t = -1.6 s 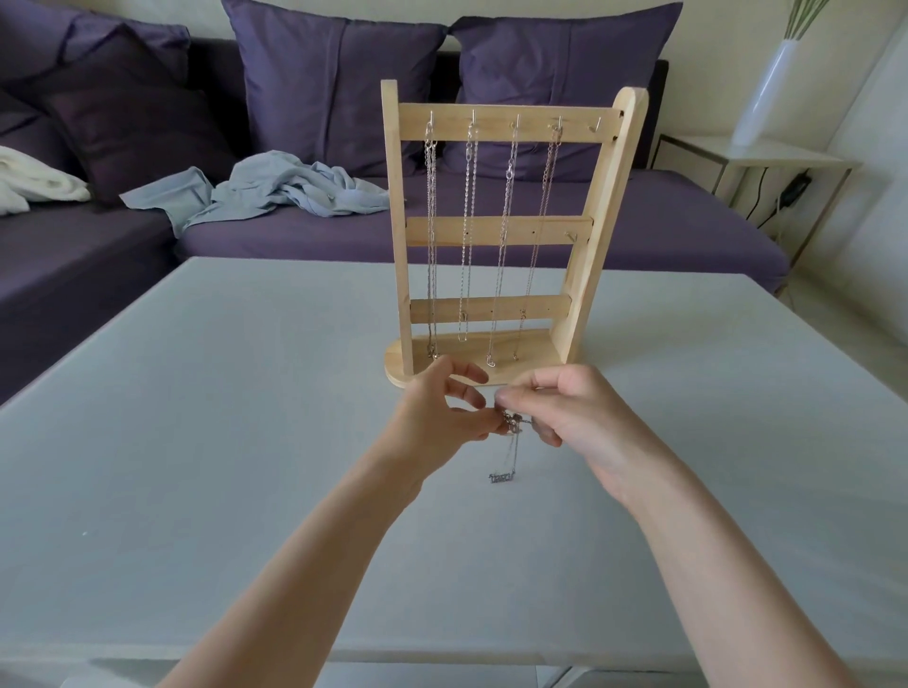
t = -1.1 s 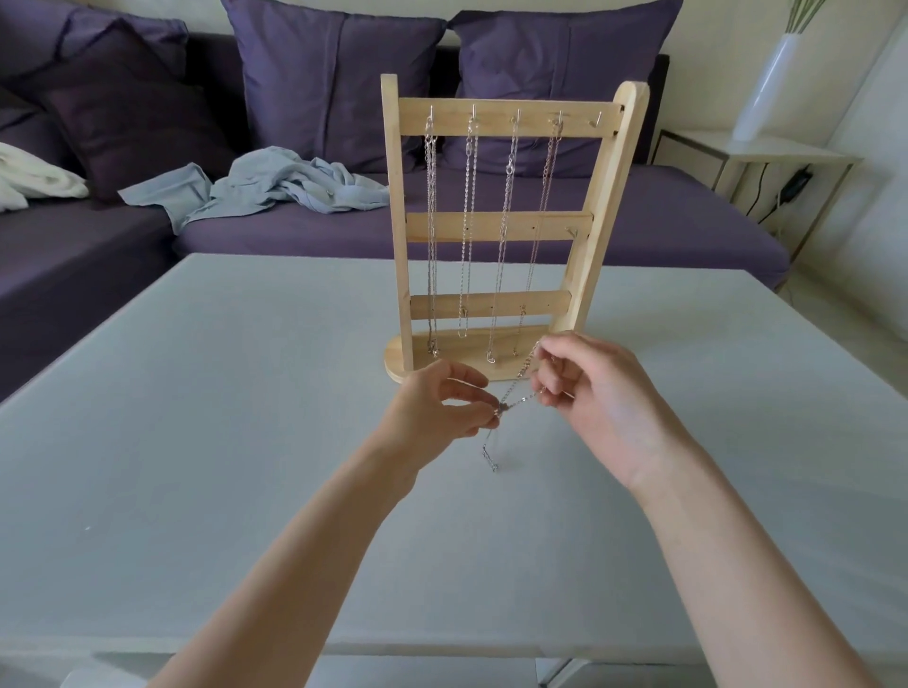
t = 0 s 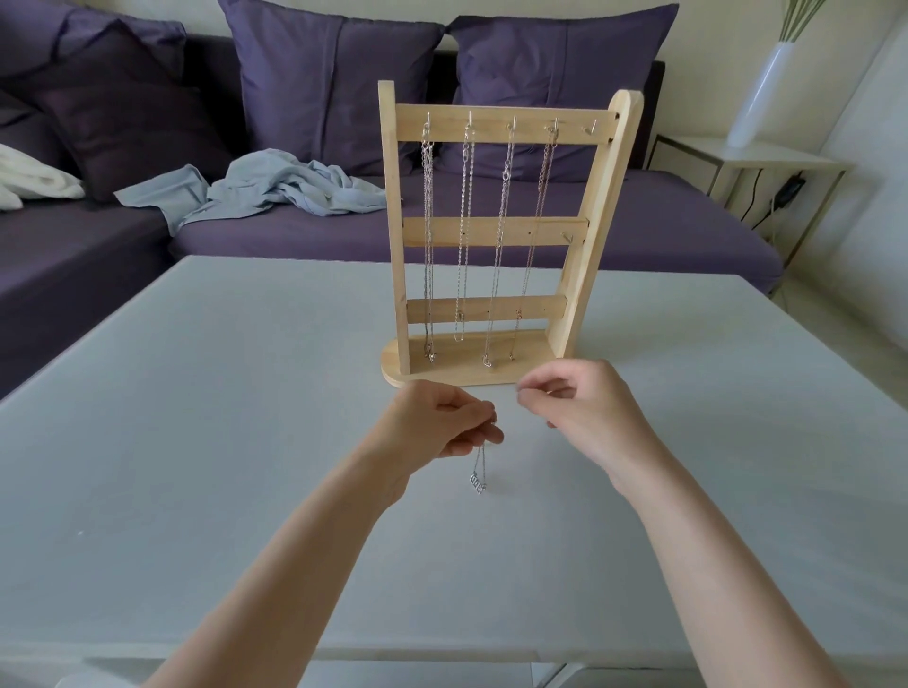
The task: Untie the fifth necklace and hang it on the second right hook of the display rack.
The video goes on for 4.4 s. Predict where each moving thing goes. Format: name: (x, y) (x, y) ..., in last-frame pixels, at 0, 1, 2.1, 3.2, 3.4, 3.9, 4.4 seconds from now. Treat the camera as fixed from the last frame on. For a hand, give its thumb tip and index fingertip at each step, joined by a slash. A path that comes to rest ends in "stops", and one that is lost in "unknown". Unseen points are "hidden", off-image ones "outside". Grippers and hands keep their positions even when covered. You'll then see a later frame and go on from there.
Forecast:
tangled silver necklaces: (482, 445) (483, 435) (488, 427) (491, 420) (486, 425) (485, 435) (485, 446)
left hand: (492, 405)/(498, 420) (488, 395)/(488, 402) (488, 394)/(484, 389) (491, 390)/(490, 377) (491, 395)/(495, 382) (487, 407)/(498, 395) (487, 416)/(495, 399)
right hand: (519, 393)/(512, 390) (489, 396)/(488, 403) (490, 405)/(488, 378) (504, 375)/(507, 360) (492, 384)/(497, 365) (484, 403)/(493, 376) (490, 414)/(502, 374)

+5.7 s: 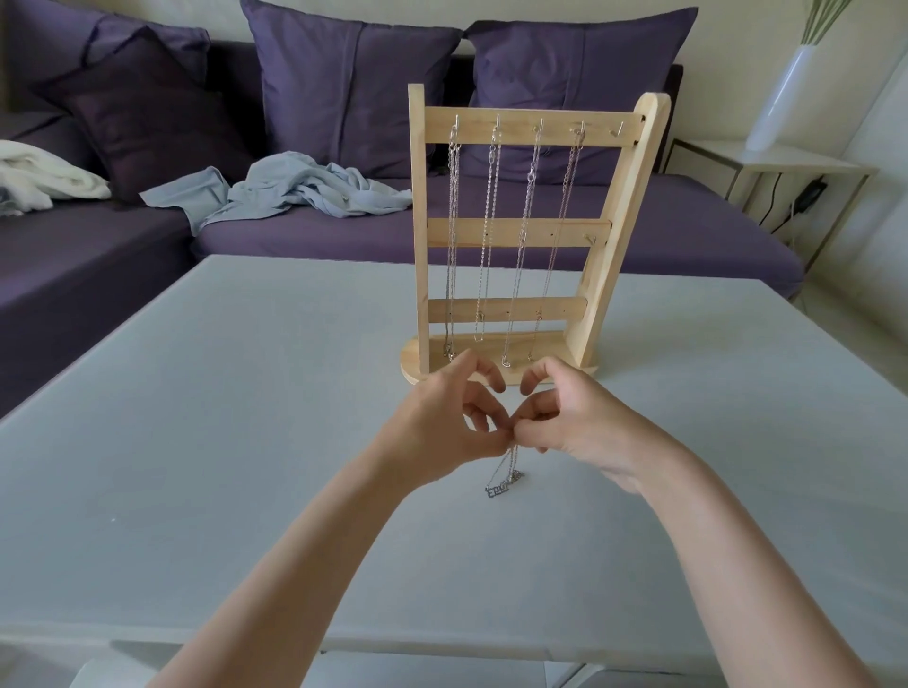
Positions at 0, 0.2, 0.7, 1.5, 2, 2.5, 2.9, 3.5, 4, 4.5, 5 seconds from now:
tangled silver necklaces: (511, 457) (509, 471) (512, 443) (505, 449) (508, 471) (503, 444) (509, 450) (512, 447) (501, 433) (506, 429) (506, 421)
left hand: (517, 439)/(502, 394) (513, 452)/(500, 409) (515, 418)/(496, 383) (505, 427)/(491, 389) (502, 432)/(495, 390) (513, 415)/(510, 412) (505, 433)/(507, 435) (513, 414)/(508, 425) (500, 403)/(492, 405) (498, 404)/(515, 397) (497, 387)/(503, 400)
right hand: (505, 434)/(511, 392) (505, 446)/(513, 407) (501, 408)/(518, 372) (498, 417)/(512, 382) (497, 426)/(506, 382) (503, 408)/(513, 371) (501, 422)/(504, 392) (506, 412)/(505, 391) (499, 397)/(495, 375) (509, 398)/(505, 373) (509, 380)/(517, 367)

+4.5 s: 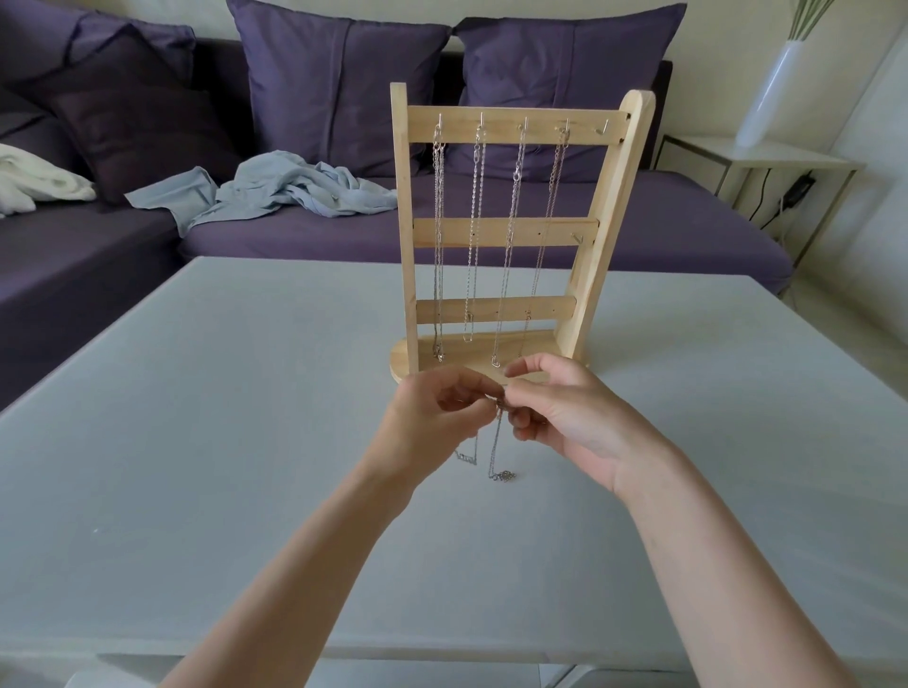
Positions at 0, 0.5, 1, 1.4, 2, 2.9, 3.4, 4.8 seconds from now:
left hand: (488, 405)/(504, 398) (486, 388)/(492, 401) (483, 378)/(490, 397) (488, 380)/(494, 387) (501, 390)/(497, 375) (497, 414)/(484, 390) (506, 420)/(491, 397) (483, 398)/(473, 374)
right hand: (498, 399)/(494, 373) (497, 381)/(506, 368) (490, 388)/(499, 358) (507, 377)/(512, 349) (499, 386)/(503, 357) (493, 418)/(492, 375) (496, 424)/(490, 388) (487, 397)/(495, 356)

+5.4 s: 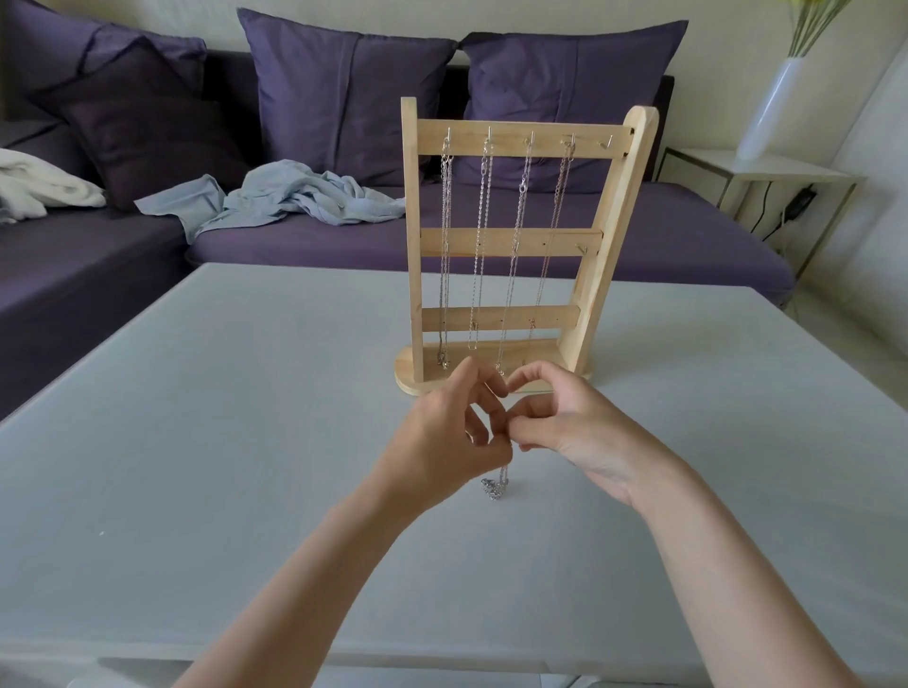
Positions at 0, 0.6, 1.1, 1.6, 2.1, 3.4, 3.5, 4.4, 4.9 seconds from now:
tangled silver necklaces: (501, 472) (495, 449) (504, 474) (493, 441) (499, 461) (510, 445) (510, 444) (510, 444) (496, 443)
left hand: (504, 439)/(506, 400) (493, 414)/(490, 385) (503, 436)/(506, 405) (493, 400)/(479, 380) (497, 429)/(495, 394) (518, 411)/(500, 386) (519, 406)/(501, 382) (504, 404)/(512, 415) (493, 401)/(501, 414)
right hand: (503, 435)/(495, 392) (495, 415)/(500, 368) (510, 437)/(499, 392) (492, 402)/(507, 351) (502, 429)/(493, 385) (509, 412)/(512, 372) (508, 409)/(511, 371) (512, 407)/(511, 374) (493, 409)/(503, 369)

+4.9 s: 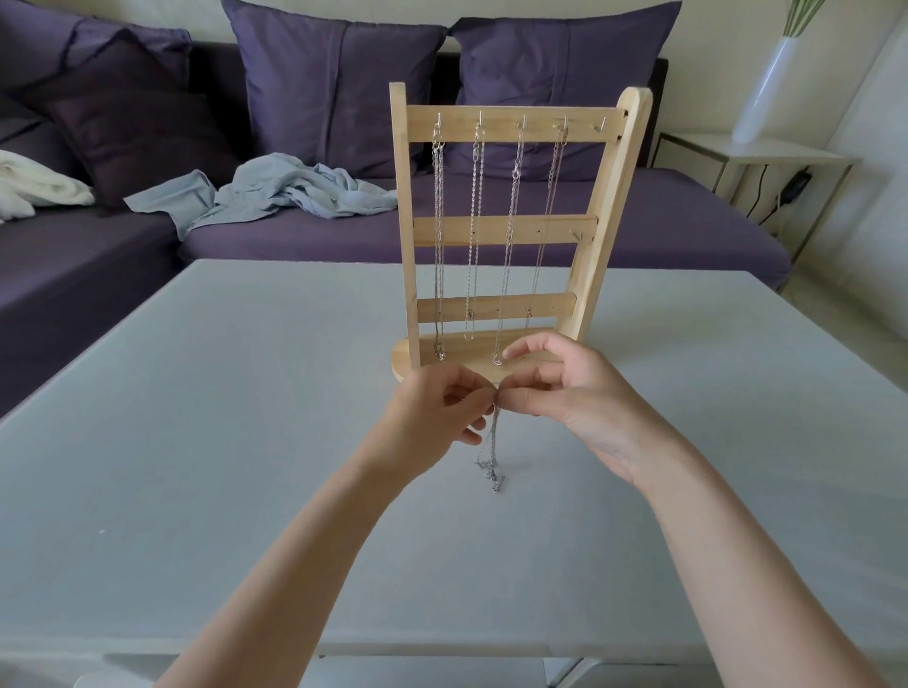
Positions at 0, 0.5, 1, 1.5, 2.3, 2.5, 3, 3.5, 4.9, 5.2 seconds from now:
tangled silver necklaces: (494, 431) (506, 430) (505, 436) (492, 434) (492, 446) (497, 444) (494, 451) (493, 440) (496, 434) (506, 422)
left hand: (490, 390)/(498, 403) (486, 382)/(494, 393) (497, 400)/(496, 374) (491, 395)/(487, 370) (498, 409)/(498, 380) (503, 412)/(497, 379) (499, 420)/(495, 382) (496, 408)/(489, 378) (505, 393)/(484, 376) (489, 388)/(495, 376)
right hand: (490, 398)/(499, 358) (506, 395)/(504, 368) (500, 394)/(497, 366) (499, 392)/(500, 363) (503, 410)/(509, 368) (508, 412)/(510, 371) (500, 420)/(501, 375) (495, 412)/(495, 366) (501, 400)/(502, 367) (514, 391)/(518, 361)

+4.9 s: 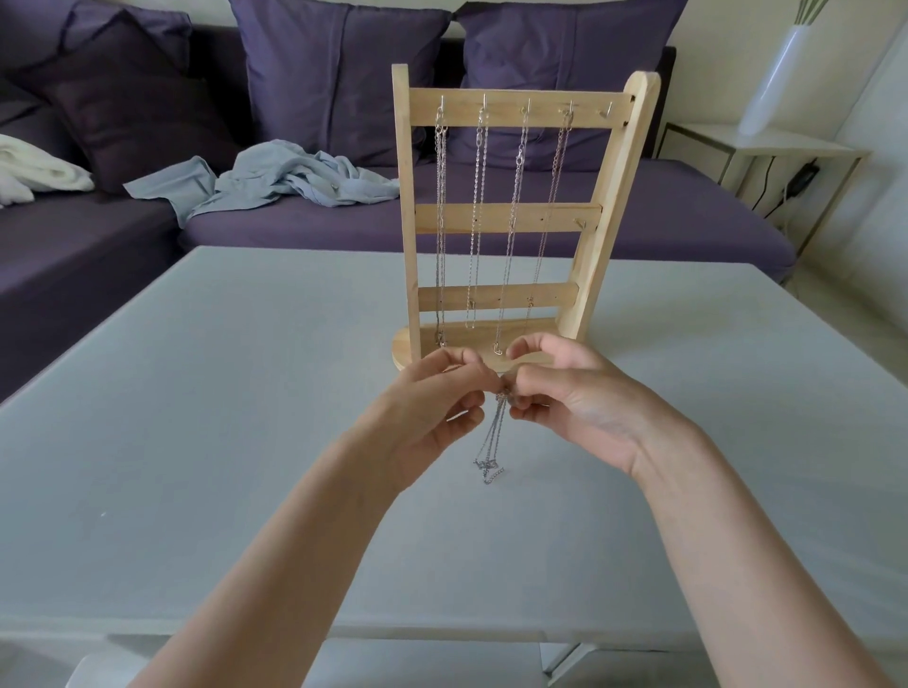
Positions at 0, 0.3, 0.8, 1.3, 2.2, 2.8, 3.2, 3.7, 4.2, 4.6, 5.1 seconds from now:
tangled silver necklaces: (497, 423) (507, 411) (515, 426) (518, 422) (493, 415) (491, 413) (491, 415) (499, 422) (490, 431) (489, 408) (494, 415)
left hand: (506, 382)/(486, 365) (490, 377)/(497, 365) (499, 399)/(527, 396) (524, 391)/(539, 401) (498, 370)/(514, 387) (493, 380)/(497, 387) (497, 388)/(496, 392) (501, 389)/(506, 391) (495, 389)/(488, 384) (496, 365)/(480, 353) (495, 385)/(492, 377)
right hand: (502, 389)/(504, 356) (515, 380)/(520, 350) (519, 379)/(510, 362) (517, 374)/(507, 358) (498, 379)/(497, 347) (494, 383)/(495, 340) (494, 387)/(494, 341) (495, 400)/(491, 360) (517, 374)/(522, 338) (491, 378)/(491, 369) (496, 394)/(496, 370)

